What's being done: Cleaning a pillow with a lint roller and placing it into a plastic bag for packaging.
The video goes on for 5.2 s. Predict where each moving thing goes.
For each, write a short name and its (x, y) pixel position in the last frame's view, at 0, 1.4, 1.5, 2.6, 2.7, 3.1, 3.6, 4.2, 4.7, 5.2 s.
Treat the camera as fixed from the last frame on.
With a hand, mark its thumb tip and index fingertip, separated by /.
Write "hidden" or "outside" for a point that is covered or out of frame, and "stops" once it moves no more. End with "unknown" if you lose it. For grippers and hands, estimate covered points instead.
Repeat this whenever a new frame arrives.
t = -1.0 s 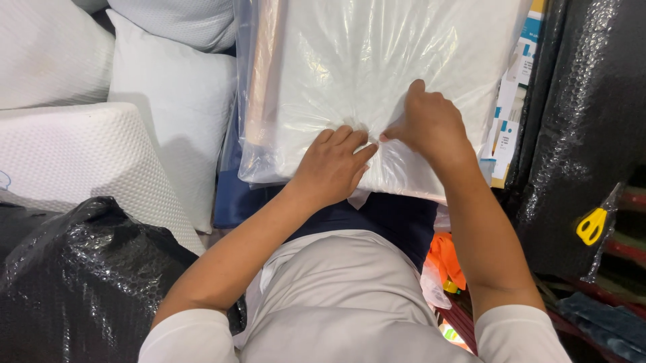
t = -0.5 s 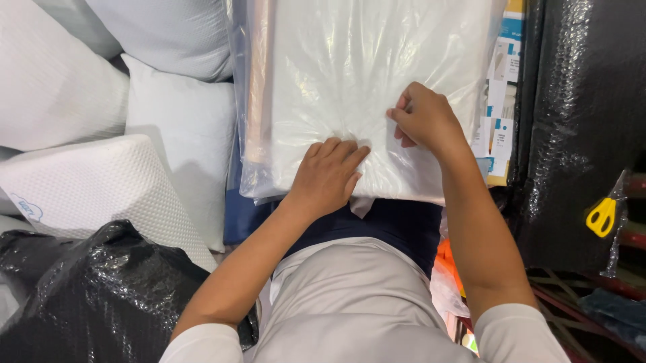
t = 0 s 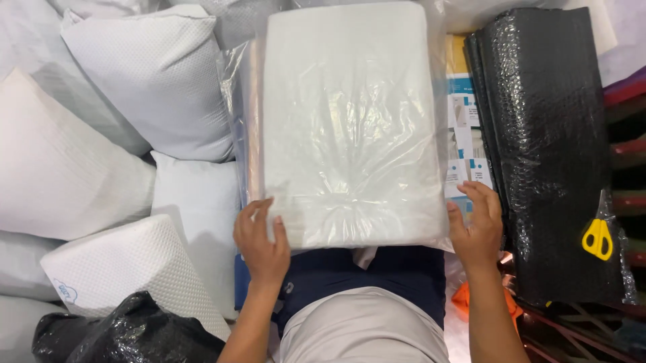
white pillow in clear plastic bag: (351, 126) (331, 143) (326, 143) (320, 167) (319, 167) (332, 109) (320, 142) (315, 174) (318, 166) (328, 154)
left hand: (275, 216)/(272, 199) (202, 172)/(186, 156) (213, 207)/(189, 200) (194, 157)/(180, 160) (192, 152)/(178, 154) (95, 86)/(121, 69) (89, 145)/(125, 128) (195, 186)/(183, 210) (207, 139)/(174, 152) (271, 150)/(232, 130)
right hand: (448, 202)/(458, 188) (418, 178)/(413, 175) (439, 136)/(441, 126) (405, 97)/(416, 94) (396, 109)/(410, 97) (448, 100)/(472, 63) (449, 177)/(453, 167) (435, 126)/(442, 112) (443, 151)/(446, 147) (442, 171)/(460, 149)

